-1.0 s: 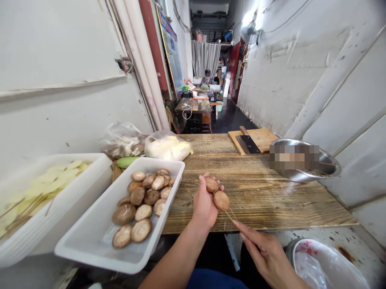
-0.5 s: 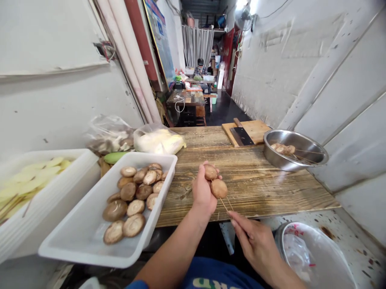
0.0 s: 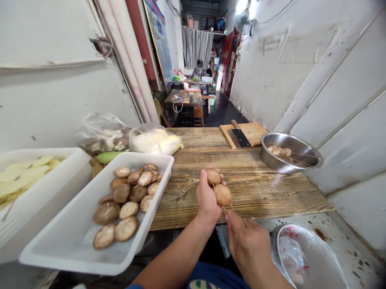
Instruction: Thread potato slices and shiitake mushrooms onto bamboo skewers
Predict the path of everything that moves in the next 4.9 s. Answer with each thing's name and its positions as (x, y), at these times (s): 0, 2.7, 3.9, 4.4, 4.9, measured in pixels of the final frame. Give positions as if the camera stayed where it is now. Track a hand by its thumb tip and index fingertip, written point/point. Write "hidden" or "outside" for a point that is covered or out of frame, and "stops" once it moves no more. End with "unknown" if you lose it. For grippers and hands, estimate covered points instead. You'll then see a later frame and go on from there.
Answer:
bamboo skewers threaded with two shiitake mushrooms: (220, 191) (199, 198) (212, 196) (213, 193) (215, 197)
left hand: (206, 169)/(215, 168) (170, 181)/(182, 172) (193, 178)/(199, 167) (199, 176)/(202, 169) (199, 176)/(205, 172)

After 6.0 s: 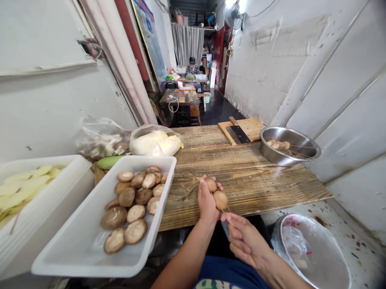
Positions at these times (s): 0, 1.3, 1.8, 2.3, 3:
left hand: (203, 179)/(207, 176) (201, 178)/(206, 173) (200, 176)/(207, 173) (203, 179)/(219, 179) (215, 180)/(219, 180)
right hand: (226, 215)/(223, 222) (227, 220)/(222, 222) (226, 215)/(221, 222) (227, 215)/(217, 216) (229, 218)/(220, 215)

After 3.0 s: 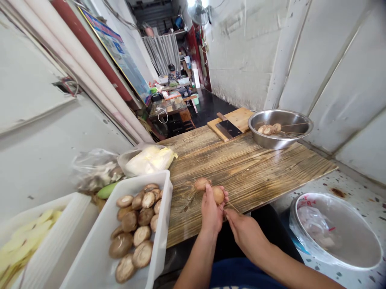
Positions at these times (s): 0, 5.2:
white plastic tray of mushrooms: (123, 233) (140, 232)
right hand: (231, 218)/(222, 217) (176, 224)/(171, 222)

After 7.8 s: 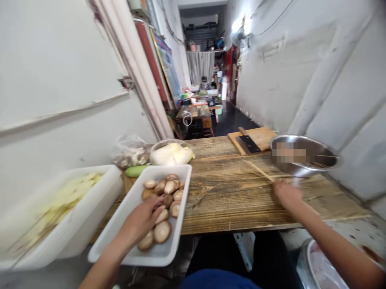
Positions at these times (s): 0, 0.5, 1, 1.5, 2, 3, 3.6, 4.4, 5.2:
single bamboo skewer: hidden hidden (281, 186) (270, 223) (253, 229) (253, 229) (257, 231) (253, 231) (256, 233)
brown shiitake mushroom: hidden hidden hidden (237, 192) (226, 195) (225, 195) (225, 194) (227, 194) (231, 194)
left hand: (164, 203)/(165, 197) (170, 212)/(173, 207) unknown

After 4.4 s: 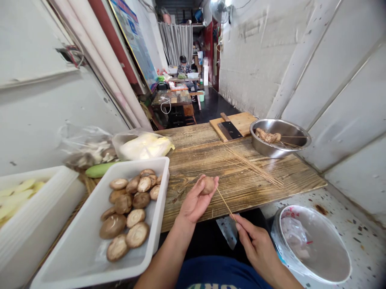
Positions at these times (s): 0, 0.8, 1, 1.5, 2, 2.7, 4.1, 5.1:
single bamboo skewer: (234, 218) (237, 219) (237, 220) (238, 220) (238, 218) (238, 217) (216, 206) (228, 197)
brown shiitake mushroom: (207, 185) (212, 184) (212, 185) (214, 186) (217, 187) (221, 192) (194, 192) (221, 187)
left hand: (204, 182)/(204, 177) (207, 182)/(210, 175) (207, 182)/(210, 175) (210, 184)/(212, 176) (213, 185)/(216, 178) (218, 190)/(221, 184) (191, 187)/(192, 185) (147, 198)/(155, 189)
right hand: (238, 227)/(229, 217) (242, 229)/(230, 218) (242, 229)/(231, 218) (243, 229)/(232, 219) (241, 226)/(230, 216) (231, 209)/(225, 215) (213, 207)/(209, 209) (228, 202)/(227, 201)

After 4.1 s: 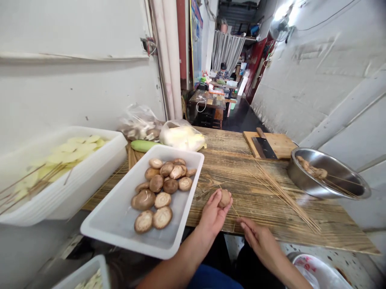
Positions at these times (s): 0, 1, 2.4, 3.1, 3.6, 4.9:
single bamboo skewer: (243, 222) (260, 220) (259, 241) (275, 256) (270, 258) (272, 257)
brown shiitake mushroom: (223, 198) (254, 205) (250, 227) (263, 236) (257, 238) (261, 237)
small brown shiitake mushroom: (177, 172) (177, 172) (184, 172) (231, 172) (235, 177) (238, 178)
left hand: (222, 192)/(221, 191) (182, 187)/(189, 182) (185, 170)/(182, 166) (227, 169)/(230, 168) (233, 168)/(233, 167) (234, 171)/(238, 170)
right hand: (241, 223)/(233, 222) (261, 225)/(256, 222) (256, 234)/(244, 225) (275, 240)/(264, 247) (270, 243)/(253, 241) (274, 240)/(259, 240)

